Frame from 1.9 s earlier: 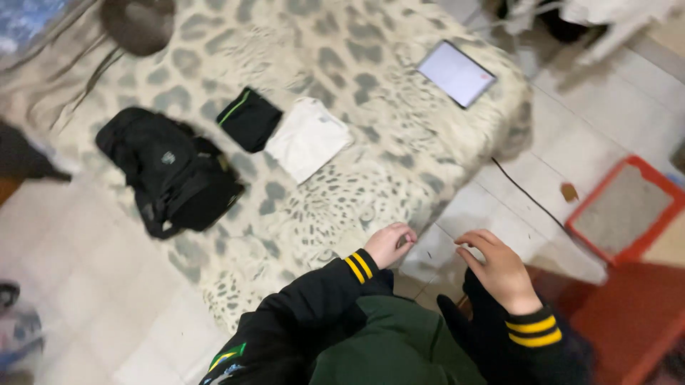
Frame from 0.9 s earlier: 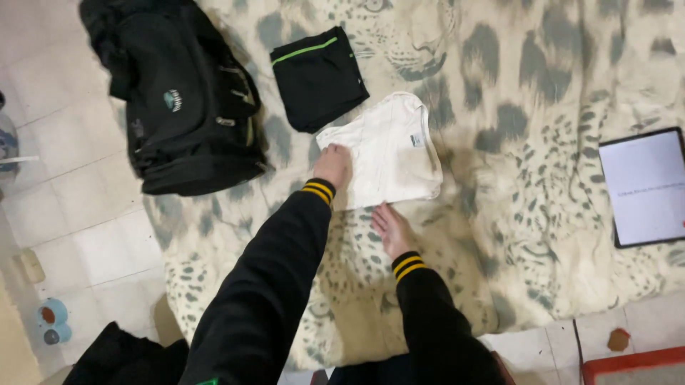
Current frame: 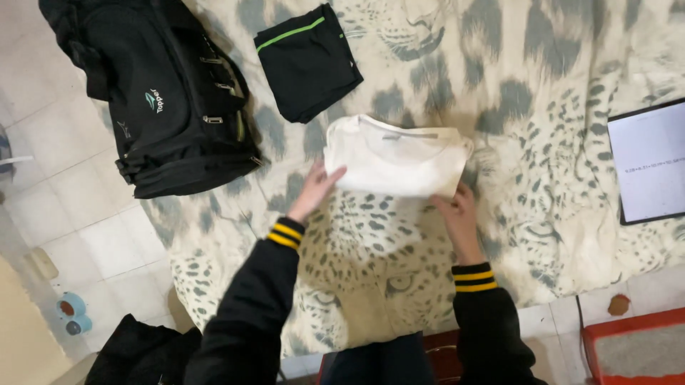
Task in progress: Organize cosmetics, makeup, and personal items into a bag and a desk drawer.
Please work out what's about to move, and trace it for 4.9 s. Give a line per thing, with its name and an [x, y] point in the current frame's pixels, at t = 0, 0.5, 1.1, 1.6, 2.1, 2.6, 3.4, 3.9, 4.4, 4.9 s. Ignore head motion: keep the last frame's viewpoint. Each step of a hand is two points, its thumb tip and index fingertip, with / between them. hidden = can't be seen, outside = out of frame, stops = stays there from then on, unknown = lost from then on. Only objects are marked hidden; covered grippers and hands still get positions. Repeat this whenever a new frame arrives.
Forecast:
folded white t-shirt: [396, 158] [380, 211] outside outside outside outside hidden hidden hidden hidden
left hand: [340, 170]/[339, 164] [343, 217]/[341, 216] [432, 376]/[443, 330] outside outside outside outside [323, 317]/[325, 311] [301, 155]/[292, 150] [291, 93]/[288, 91]
right hand: [434, 197]/[438, 188] [423, 225]/[430, 220] outside outside outside outside outside [374, 294]/[371, 281] [352, 161]/[350, 154] [367, 167]/[366, 161]

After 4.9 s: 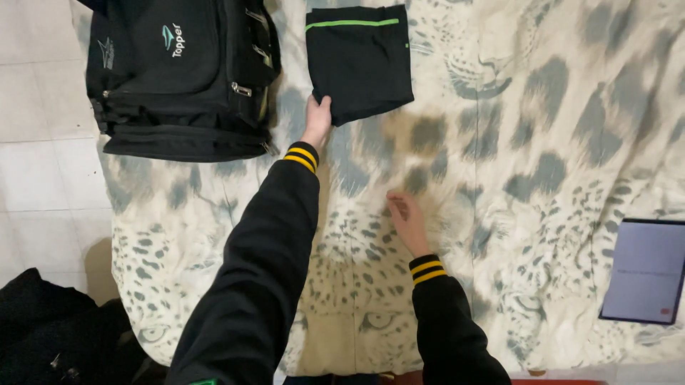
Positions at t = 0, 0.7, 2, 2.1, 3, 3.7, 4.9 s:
folded black garment with green stripe: [359, 62] [348, 283] [348, 247] [345, 259] outside outside outside
left hand: [329, 96]/[323, 91] [332, 258]/[351, 241] [326, 244]/[319, 234] [320, 254]/[320, 248] outside outside outside
right hand: [390, 204]/[390, 197] [373, 253]/[352, 216] [378, 248]/[383, 243] [379, 263]/[380, 254] outside outside outside

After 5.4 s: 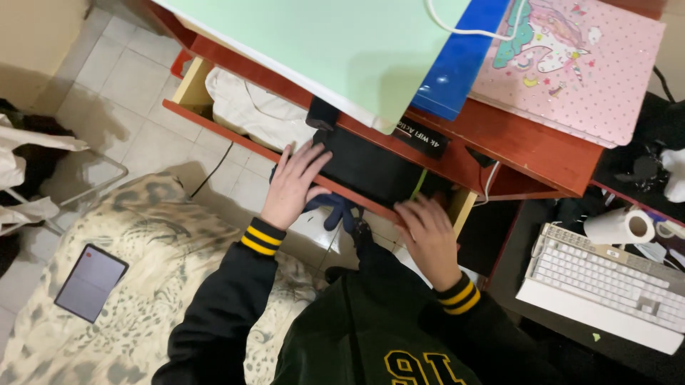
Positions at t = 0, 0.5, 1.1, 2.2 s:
red wooden desk drawer: [321, 152] [327, 134] [330, 127] [233, 287]
left hand: [330, 194]/[331, 155] [345, 160]/[341, 117] [349, 141]/[340, 121] outside
right hand: [397, 226]/[399, 204] [411, 193]/[432, 164] [416, 176]/[429, 166] [182, 346]/[187, 342]

